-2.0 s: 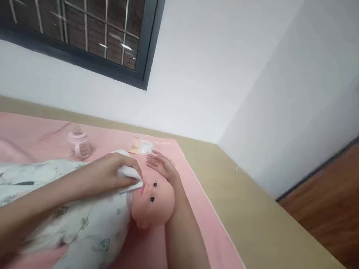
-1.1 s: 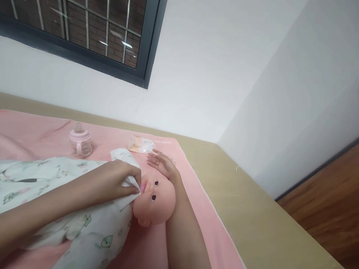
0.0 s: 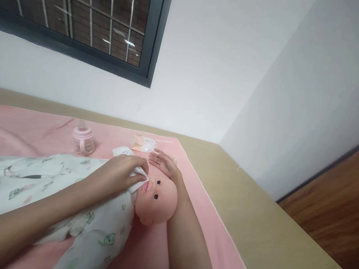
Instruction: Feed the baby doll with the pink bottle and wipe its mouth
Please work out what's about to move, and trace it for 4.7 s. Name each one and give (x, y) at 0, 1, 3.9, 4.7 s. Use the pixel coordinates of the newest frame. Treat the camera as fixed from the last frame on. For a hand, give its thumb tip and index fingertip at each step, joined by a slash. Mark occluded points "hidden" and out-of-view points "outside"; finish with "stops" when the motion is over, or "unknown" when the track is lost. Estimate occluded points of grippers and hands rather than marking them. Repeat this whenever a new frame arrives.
pink baby bottle: (84, 139) (84, 139) (83, 133) (120, 141)
clear bottle cap: (175, 160) (175, 160) (173, 159) (157, 121)
white wipe: (139, 178) (141, 180) (145, 152) (145, 152)
left hand: (142, 176)/(143, 178) (147, 176)/(146, 179) (89, 133)/(85, 122) (118, 151)/(129, 127)
right hand: (158, 153)/(155, 150) (157, 154)/(155, 150) (169, 163)/(176, 152) (149, 128)/(162, 113)

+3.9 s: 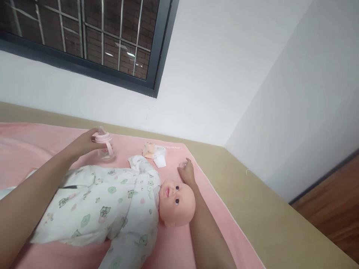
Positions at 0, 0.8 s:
pink baby bottle: (104, 145) (143, 152)
clear bottle cap: (183, 164) (180, 136)
left hand: (110, 144)/(105, 135) (143, 161)/(149, 139)
right hand: (180, 169)/(186, 158) (172, 141)/(179, 126)

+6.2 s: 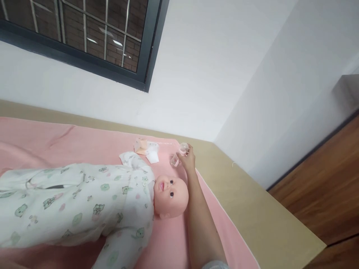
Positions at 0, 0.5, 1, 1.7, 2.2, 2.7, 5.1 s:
pink baby bottle: (178, 157) (182, 153) (177, 144) (145, 146) (113, 134) hidden (100, 152)
clear bottle cap: (184, 148) (192, 144) (187, 133) (154, 132) (187, 133) (177, 161) (177, 161)
right hand: (178, 153)/(186, 145) (184, 149)/(193, 141) (177, 140)/(189, 127) (140, 147)/(154, 118) (178, 138)/(189, 129) (174, 165)/(179, 157) (172, 164)/(181, 156)

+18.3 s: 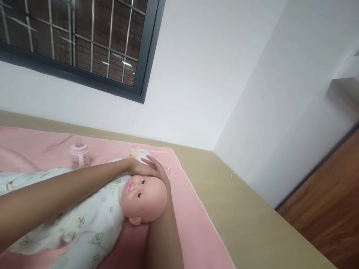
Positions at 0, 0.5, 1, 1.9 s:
left hand: (162, 176)/(158, 177) (168, 179)/(159, 183) (138, 154)/(135, 159) (131, 167)/(135, 152)
right hand: (147, 160)/(144, 159) (154, 167)/(151, 167) (149, 169)/(148, 169) (140, 165)/(129, 165)

